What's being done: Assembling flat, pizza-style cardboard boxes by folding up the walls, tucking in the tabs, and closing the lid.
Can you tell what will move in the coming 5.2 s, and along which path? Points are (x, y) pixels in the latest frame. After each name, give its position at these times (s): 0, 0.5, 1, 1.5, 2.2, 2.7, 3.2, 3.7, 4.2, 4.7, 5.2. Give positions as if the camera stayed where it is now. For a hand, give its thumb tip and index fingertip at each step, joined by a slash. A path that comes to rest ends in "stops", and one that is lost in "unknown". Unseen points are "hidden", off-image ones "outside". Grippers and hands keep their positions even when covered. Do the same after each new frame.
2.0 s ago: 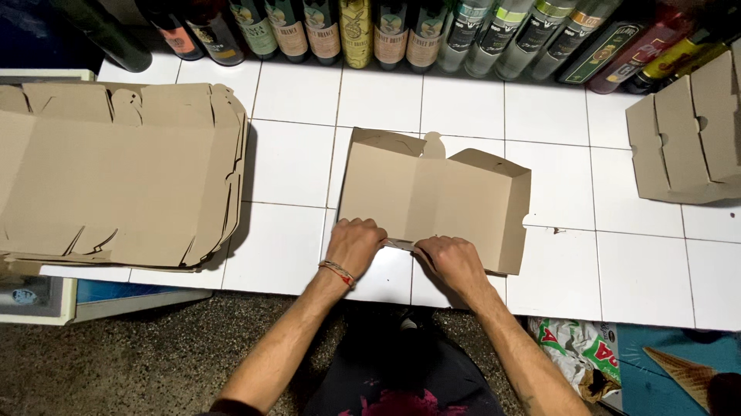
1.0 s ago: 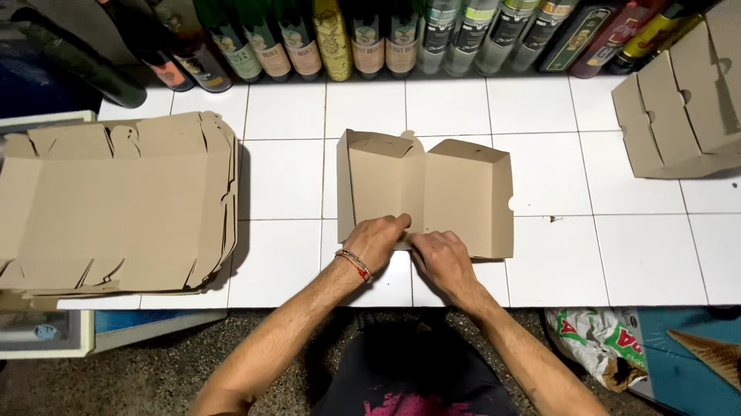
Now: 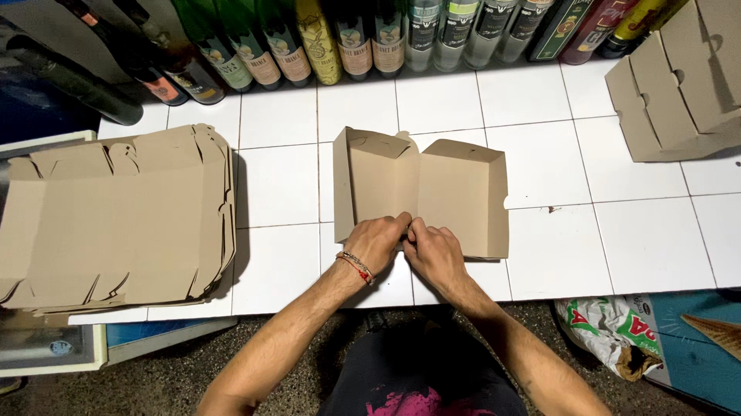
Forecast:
brown cardboard box: (421, 194) (418, 193) (408, 196) (413, 203) (416, 197) (414, 205) (411, 205) (408, 208) (406, 214) (402, 217) (395, 208)
left hand: (389, 238)/(405, 229) (374, 248)/(390, 241) (373, 213)/(374, 201) (357, 155)/(364, 151) (355, 142)/(354, 150) (356, 155)/(367, 150) (355, 153)/(366, 143) (358, 154)/(363, 150) (366, 151)/(367, 154) (366, 153)/(366, 152) (333, 164)/(325, 144)
right hand: (408, 245)/(413, 239) (413, 253)/(417, 242) (405, 212)/(405, 204) (409, 159)/(407, 147) (412, 147)/(414, 144) (411, 147)/(411, 144) (410, 150)/(398, 146) (411, 150)/(394, 149) (407, 152)/(386, 156) (403, 157)/(387, 155) (452, 157)/(453, 131)

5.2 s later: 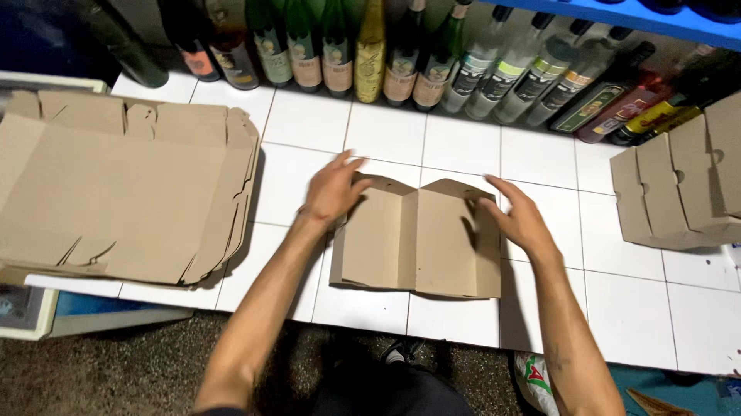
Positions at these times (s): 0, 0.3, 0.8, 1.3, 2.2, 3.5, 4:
brown cardboard box: (416, 237) (417, 238) (420, 232) (429, 227) (417, 226) (414, 236) (412, 229)
left hand: (368, 182)/(363, 161) (331, 215)/(328, 216) (355, 219)/(344, 220) (400, 241)/(383, 218) (409, 243)/(394, 229) (369, 247)/(376, 236) (370, 265)/(372, 253)
right hand: (483, 203)/(487, 178) (498, 253)/(505, 254) (498, 246)/(504, 240) (452, 225)/(478, 214) (402, 262)/(439, 238) (455, 270)/(447, 274) (446, 275)/(421, 275)

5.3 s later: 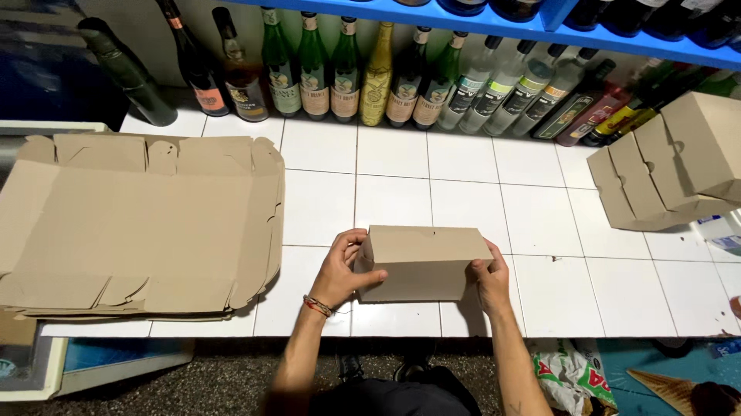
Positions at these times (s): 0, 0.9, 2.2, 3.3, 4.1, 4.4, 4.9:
brown cardboard box: (423, 261) (420, 265) (423, 240) (417, 247) (473, 274) (549, 249) outside
left hand: (387, 281)/(366, 241) (381, 251)/(368, 222) (397, 282)/(408, 267) (395, 288)/(394, 248) (426, 244)/(422, 249) (506, 258)/(489, 245) (668, 299)/(649, 278)
right hand: (473, 256)/(475, 238) (489, 259)/(475, 238) (407, 264)/(406, 240) (430, 269)/(425, 240) (566, 287)/(533, 281) (589, 303)/(564, 281) outside

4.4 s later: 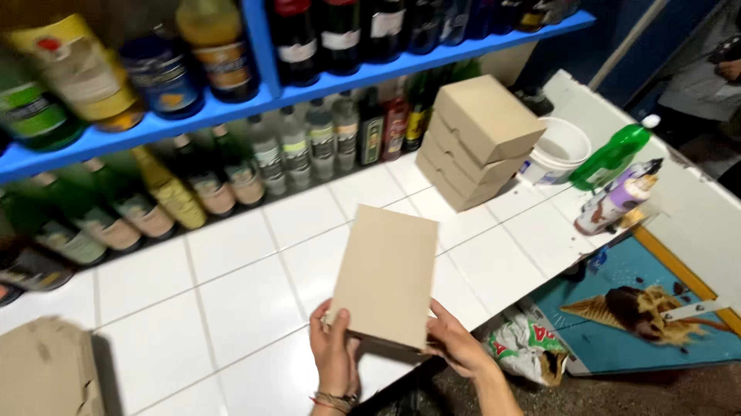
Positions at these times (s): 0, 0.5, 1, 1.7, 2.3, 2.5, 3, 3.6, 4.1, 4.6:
brown cardboard box: (386, 277) (540, 123) (500, 106) (504, 102) (496, 107) stops
left hand: (343, 312)/(330, 303) (485, 278)/(471, 261) unknown
right hand: (429, 316)/(414, 298) (604, 134)/(592, 144) (576, 78)/(554, 115) (590, 84)/(558, 101) (572, 123)/(536, 146) (562, 126)/(533, 146) (552, 137)/(530, 148) (486, 249)/(462, 259) (344, 324)/(332, 355) outside

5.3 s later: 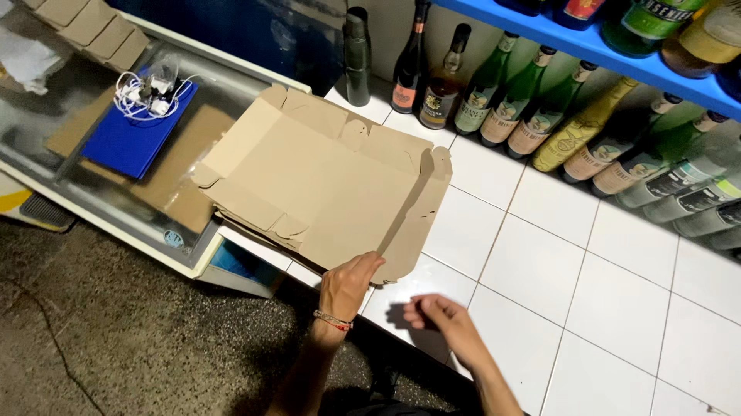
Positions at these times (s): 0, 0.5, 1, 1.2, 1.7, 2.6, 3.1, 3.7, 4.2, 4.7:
flat cardboard box blank: (324, 185) (325, 191) (355, 208) (361, 245) (366, 262) (398, 227) (576, 337) (564, 336) (546, 333) (550, 324)
left hand: (384, 267)/(380, 256) (421, 300)/(407, 294) (304, 309)/(318, 304) (325, 311)/(342, 304) (316, 355)/(339, 347) (274, 261)/(316, 255) (493, 320)/(479, 258) (510, 315)/(480, 278) (506, 319)/(484, 297) (515, 331)/(500, 304)
right hand: (423, 299)/(408, 303) (404, 240)/(409, 235) (455, 234)/(444, 228) (474, 239)/(463, 225) (498, 262)/(508, 247) (539, 259)/(548, 233) outside outside (730, 409)/(736, 398) (703, 385)/(721, 371)

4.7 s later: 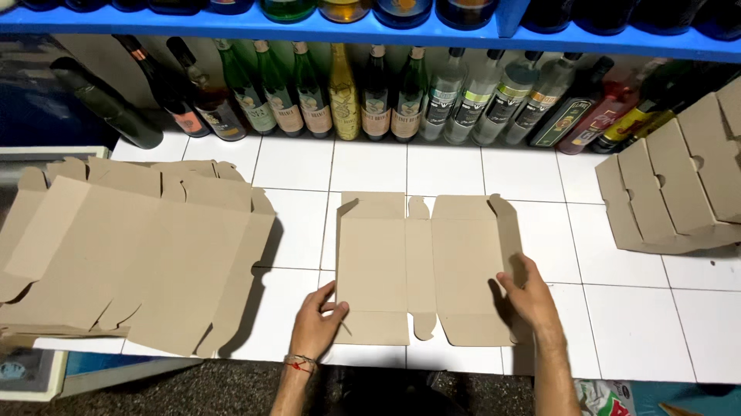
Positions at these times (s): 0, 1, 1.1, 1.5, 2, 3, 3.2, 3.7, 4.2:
flat cardboard box blank: (424, 268) (441, 264) (444, 266) (446, 270) (440, 275) (451, 261) (453, 259) (458, 254) (456, 252)
left hand: (345, 304)/(332, 283) (354, 306)/(355, 284) (359, 290)/(353, 269) (350, 226)/(347, 208) (356, 224)/(355, 218) (357, 234)/(368, 220) (357, 226)/(363, 220) (361, 229)/(370, 224) (358, 229)/(360, 217)
right hand: (501, 274)/(519, 253) (413, 308)/(422, 273) (418, 314)/(423, 280) (427, 326)/(422, 291) (385, 219)/(385, 191) (380, 230)/(374, 225) (384, 223)/(378, 219) (387, 226)/(381, 223) (386, 217)/(379, 205)

